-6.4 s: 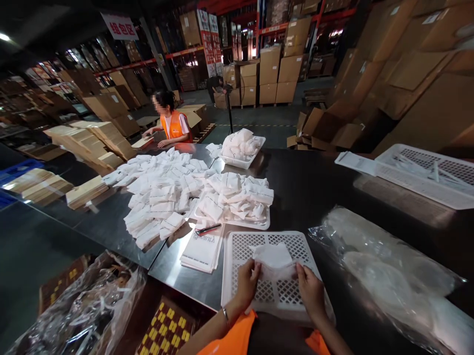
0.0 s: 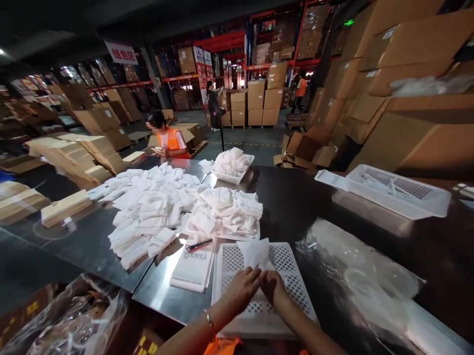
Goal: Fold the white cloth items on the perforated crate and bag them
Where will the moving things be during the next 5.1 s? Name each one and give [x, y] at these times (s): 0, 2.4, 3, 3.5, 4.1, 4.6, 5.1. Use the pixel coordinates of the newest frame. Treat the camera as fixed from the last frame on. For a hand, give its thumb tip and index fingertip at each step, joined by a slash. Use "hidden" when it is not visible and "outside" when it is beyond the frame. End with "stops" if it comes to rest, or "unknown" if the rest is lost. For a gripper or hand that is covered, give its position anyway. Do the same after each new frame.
white cloth pouch: [256, 255] [265, 272] [277, 278] [270, 281] [267, 275] [267, 269] [270, 270]
left hand: [258, 284]/[266, 276] [250, 283]/[243, 293] [253, 274]/[267, 263] [258, 282]/[266, 276] [258, 282]/[268, 278] [258, 295]/[267, 287] [250, 276]/[261, 267]

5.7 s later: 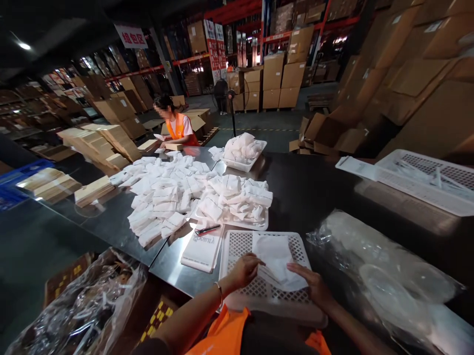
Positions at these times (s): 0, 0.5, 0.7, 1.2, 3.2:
white cloth pouch: [276, 260] [273, 252] [274, 255] [273, 256] [176, 185]
left hand: [259, 268]/[265, 268] [253, 248]/[256, 260] [254, 248]/[257, 259] [253, 250]/[255, 258] [192, 211]/[195, 206]
right hand: [294, 278]/[286, 268] [293, 254]/[291, 264] [293, 254]/[291, 264] [291, 250]/[291, 263] [306, 273]/[297, 267]

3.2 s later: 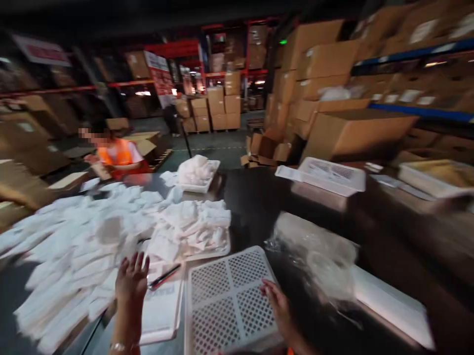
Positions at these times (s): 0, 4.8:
red and black utility knife: [164, 276] [339, 267]
left hand: [138, 258]/[141, 251] [286, 266]/[286, 258]
right hand: [270, 286]/[262, 281] [351, 282]/[348, 288]

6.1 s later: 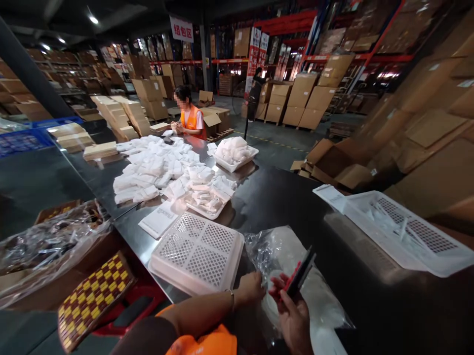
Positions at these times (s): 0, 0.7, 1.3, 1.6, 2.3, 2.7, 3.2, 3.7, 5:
red and black utility knife: [299, 275] [292, 283] [274, 269] [268, 270] [274, 271] [279, 271] [273, 267] [275, 260] hidden
left hand: [271, 289]/[268, 285] [286, 269]/[302, 302] [251, 257]/[256, 256] [254, 262]/[254, 262] [253, 255]/[254, 258] [253, 249]/[254, 253] [268, 279]/[259, 274] unknown
right hand: [282, 290]/[282, 276] [291, 308]/[278, 309] [273, 273]/[272, 270] [266, 266]/[262, 265] unknown

